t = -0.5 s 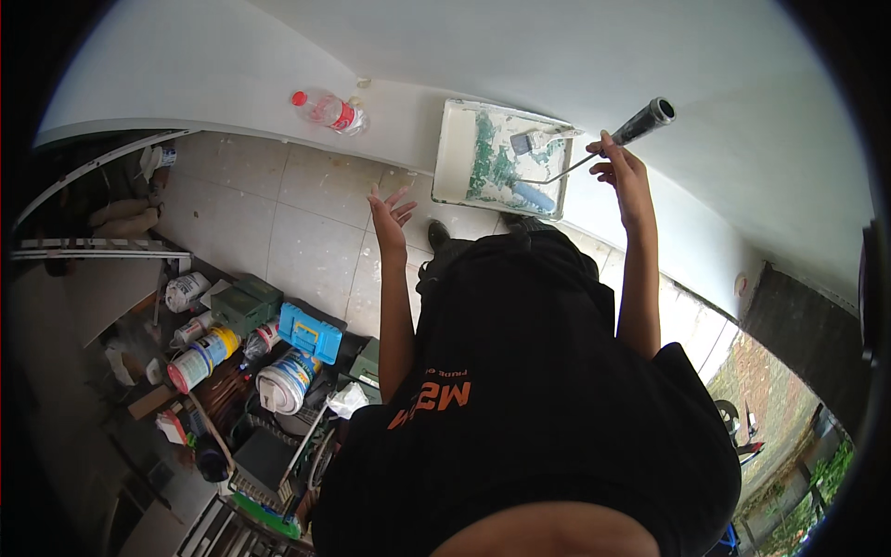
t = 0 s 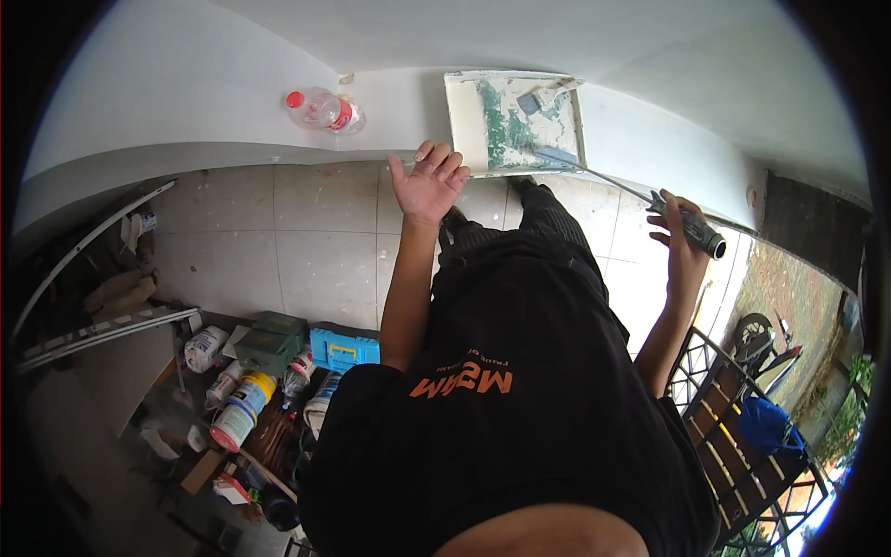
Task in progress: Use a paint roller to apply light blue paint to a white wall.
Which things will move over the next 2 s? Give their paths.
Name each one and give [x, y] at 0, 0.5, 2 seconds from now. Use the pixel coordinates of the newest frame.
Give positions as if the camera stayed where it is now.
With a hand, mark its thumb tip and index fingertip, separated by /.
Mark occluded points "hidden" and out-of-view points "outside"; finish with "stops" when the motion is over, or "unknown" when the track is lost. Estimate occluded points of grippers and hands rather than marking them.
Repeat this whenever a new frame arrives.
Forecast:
paint roller with light blue sleeve and black handle: [629, 189] [627, 255] [592, 147]
left hand: [387, 149]/[420, 162] [371, 167]/[395, 176] [487, 170]/[502, 172]
right hand: [673, 203]/[674, 196] [674, 319]/[667, 319] [647, 165]/[649, 165]

